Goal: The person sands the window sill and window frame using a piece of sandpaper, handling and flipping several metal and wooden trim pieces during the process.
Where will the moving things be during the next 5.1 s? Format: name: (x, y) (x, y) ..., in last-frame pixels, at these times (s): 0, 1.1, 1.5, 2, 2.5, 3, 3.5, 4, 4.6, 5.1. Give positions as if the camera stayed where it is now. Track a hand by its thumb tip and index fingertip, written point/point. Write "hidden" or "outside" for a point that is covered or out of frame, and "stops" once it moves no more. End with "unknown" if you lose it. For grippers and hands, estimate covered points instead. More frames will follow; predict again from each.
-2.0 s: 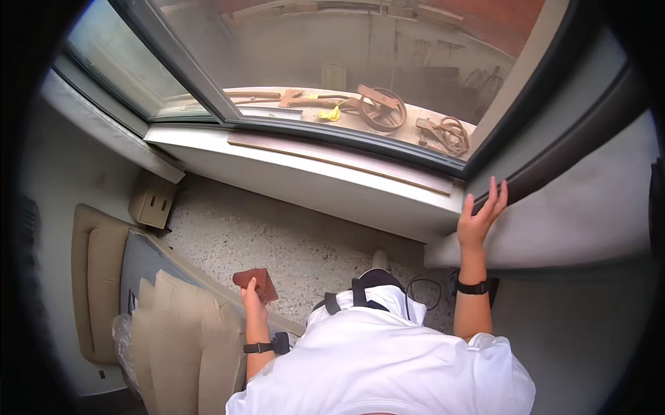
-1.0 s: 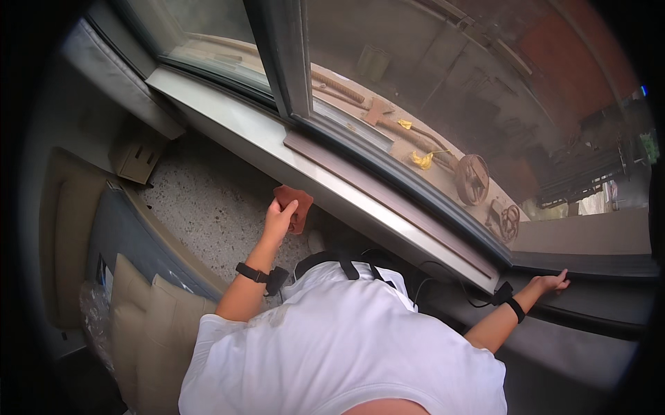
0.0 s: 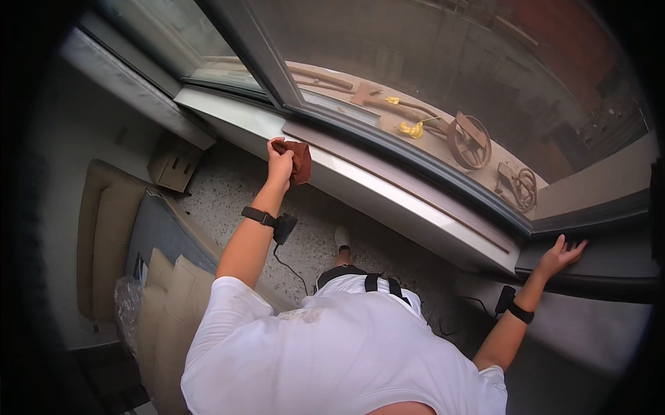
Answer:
reddish-brown cloth: (296, 161) (247, 88) (239, 103) (332, 112) (362, 106) (273, 79) (262, 83) (326, 154) (359, 205) (484, 260)
sliding window screen with dark frame: (457, 83) (452, 50) (434, 27) outside outside (166, 17) (206, 21) (234, 55) stops
left hand: (289, 150)/(285, 137) (250, 84)/(238, 79) (228, 89)/(223, 88) (346, 109)/(337, 86) (374, 107)/(344, 73) (278, 72)/(257, 63) (266, 75)/(247, 64) (327, 152)/(337, 133) (357, 205)/(372, 190) (358, 170)/(364, 157)
right hand: (564, 233)/(585, 236) (577, 221)/(578, 236) (514, 171)/(534, 178) (383, 167)/(396, 132) (464, 237)/(470, 219) (490, 239)/(501, 224) (452, 227)/(464, 215) (399, 231)/(416, 220) (354, 210)/(366, 192) (486, 259)/(492, 257)

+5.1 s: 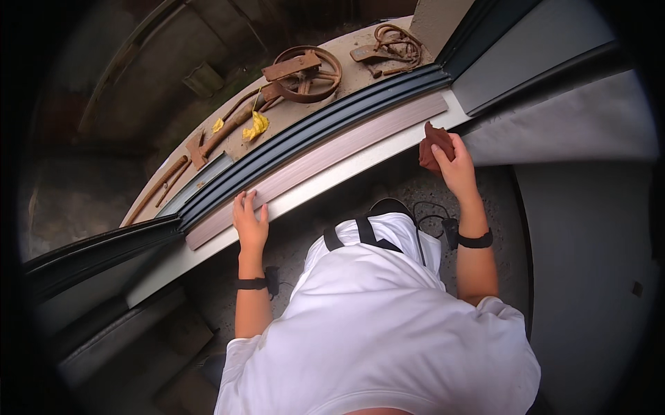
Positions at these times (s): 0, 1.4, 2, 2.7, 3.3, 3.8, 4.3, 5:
reddish-brown cloth: (434, 147) (432, 106) (257, 202) (205, 235) (344, 156) (441, 108) (402, 124) (360, 215)
left hand: (260, 204)/(251, 191) (207, 249)/(203, 239) (213, 248)/(205, 235) (197, 263)/(185, 250) (219, 235)/(210, 225) (265, 202)/(254, 186) (270, 206)/(262, 185) (275, 204)/(267, 182)
right hand: (435, 145)/(438, 135) (412, 105)/(428, 92) (264, 219)/(240, 198) (215, 253)/(197, 246) (354, 172)/(329, 161) (437, 116)/(436, 102) (410, 132)/(400, 116) (370, 225)/(357, 210)

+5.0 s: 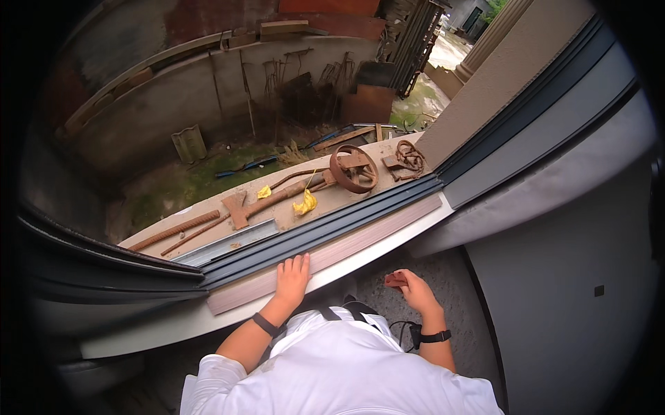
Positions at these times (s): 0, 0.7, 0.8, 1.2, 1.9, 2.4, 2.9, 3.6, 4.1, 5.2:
reddish-brown cloth: (395, 280) (411, 241) (412, 244) (427, 233) (525, 201) (428, 219) (542, 197) (510, 205) (480, 225) (425, 300)
long wooden trim strip: (335, 252) (335, 251) (336, 256) (362, 259) (398, 256) (393, 210) (432, 237) (467, 206) (483, 161) (515, 140)
left hand: (309, 276)/(307, 254) (319, 277)/(320, 257) (321, 283)/(323, 264) (329, 297)/(332, 282) (311, 307)/(317, 296) (326, 286)/(330, 271) (353, 295)/(358, 274) (401, 268)/(401, 246) (415, 258)/(412, 229) (434, 276)/(443, 238)
right hand: (403, 286)/(393, 276) (410, 233)/(414, 226) (417, 228)/(415, 227) (447, 211)/(426, 205) (534, 202)/(535, 189) (428, 220)/(456, 195) (547, 197)/(547, 187) (505, 209)/(524, 194) (453, 243)/(505, 202) (409, 299)/(442, 250)

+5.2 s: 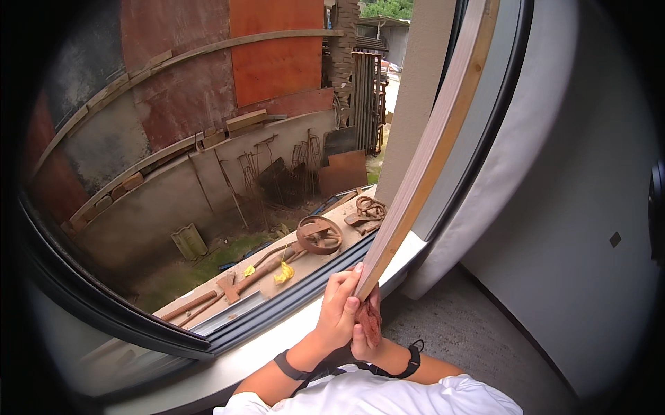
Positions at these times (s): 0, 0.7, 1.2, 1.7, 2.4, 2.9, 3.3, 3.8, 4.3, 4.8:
reddish-brown cloth: (368, 322) (461, 318) (500, 321) (487, 329) (480, 335) (468, 315) (436, 293) (410, 269) (406, 276) (415, 302)
long wooden trim strip: (434, 156) (398, 211) (423, 231) (374, 253) (349, 299) (366, 323) (371, 320) (340, 307) (331, 326) (331, 339)
left hand: (357, 298)/(361, 266) (426, 244)/(422, 229) (434, 253)/(440, 243) (331, 254)/(341, 241) (332, 297)/(335, 295) (343, 324)/(351, 324) (314, 352)/(322, 348) (306, 329)/(313, 334) (291, 357)/(291, 345) (253, 379)/(256, 365)
right hand: (351, 324)/(371, 277) (450, 322)/(465, 299) (505, 316)/(501, 297) (492, 317)/(491, 306) (501, 330)/(488, 322) (474, 298)/(469, 295) (429, 284)/(428, 279) (400, 259)/(400, 262) (398, 264)/(395, 263) (412, 300)/(415, 280)

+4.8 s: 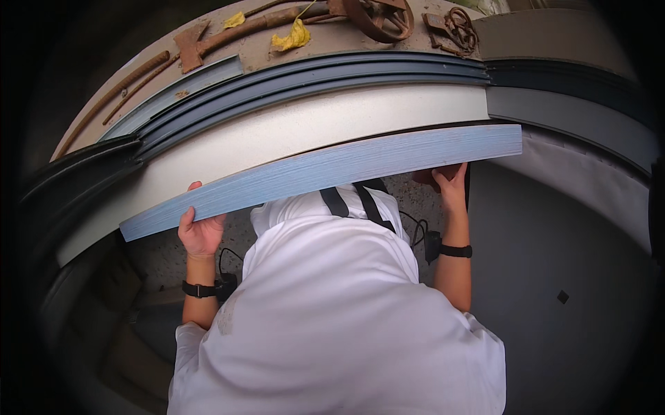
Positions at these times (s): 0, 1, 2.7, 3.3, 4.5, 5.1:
reddish-brown cloth: (436, 175) (463, 90) (381, 100) (324, 112) (129, 199) (305, 129)
long wooden trim strip: (317, 170) (270, 217) (257, 249) (225, 218) (151, 261) (195, 220)
left hand: (190, 209)/(199, 181) (243, 335)/(232, 317) (190, 312)/(184, 296) (190, 309)/(183, 294) (150, 337)/(143, 326) (141, 305)/(135, 288)
right hand: (436, 172)/(453, 151) (458, 95)/(472, 82) (389, 110)/(394, 90) (312, 126)/(322, 99) (145, 215)/(136, 203) (289, 143)/(298, 121)

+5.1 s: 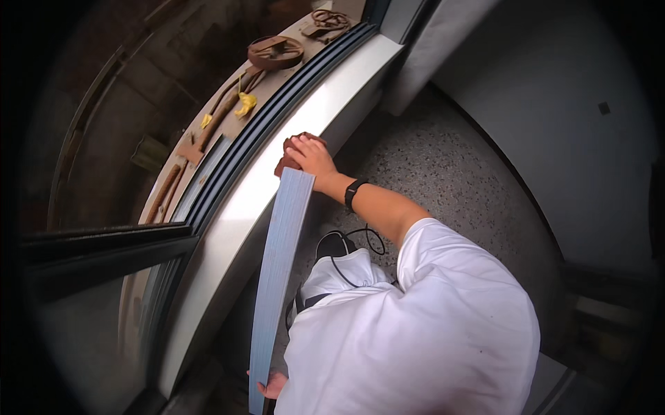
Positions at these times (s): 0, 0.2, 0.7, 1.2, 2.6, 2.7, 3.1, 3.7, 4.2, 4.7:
reddish-brown cloth: (297, 151) (298, 147) (268, 185) (194, 274) (163, 377) (161, 376) (170, 384) (220, 329) (217, 260) (202, 278)
long wooden trim strip: (272, 285) (269, 280) (312, 353) (292, 397) (240, 406) (239, 404) (239, 410) (235, 402) (238, 393) (248, 409)
left hand: (255, 383)/(243, 369) (255, 370)/(244, 356) (292, 413)/(284, 402) outside outside outside outside outside outside outside
right hand: (296, 169)/(288, 148) (296, 166)/(289, 153) (275, 191)/(264, 174) (197, 277)/(185, 265) (170, 379)/(158, 378) (170, 379)/(158, 378) (172, 386)/(170, 383) (219, 334)/(218, 322) (211, 267)/(211, 247) (200, 289)/(193, 267)

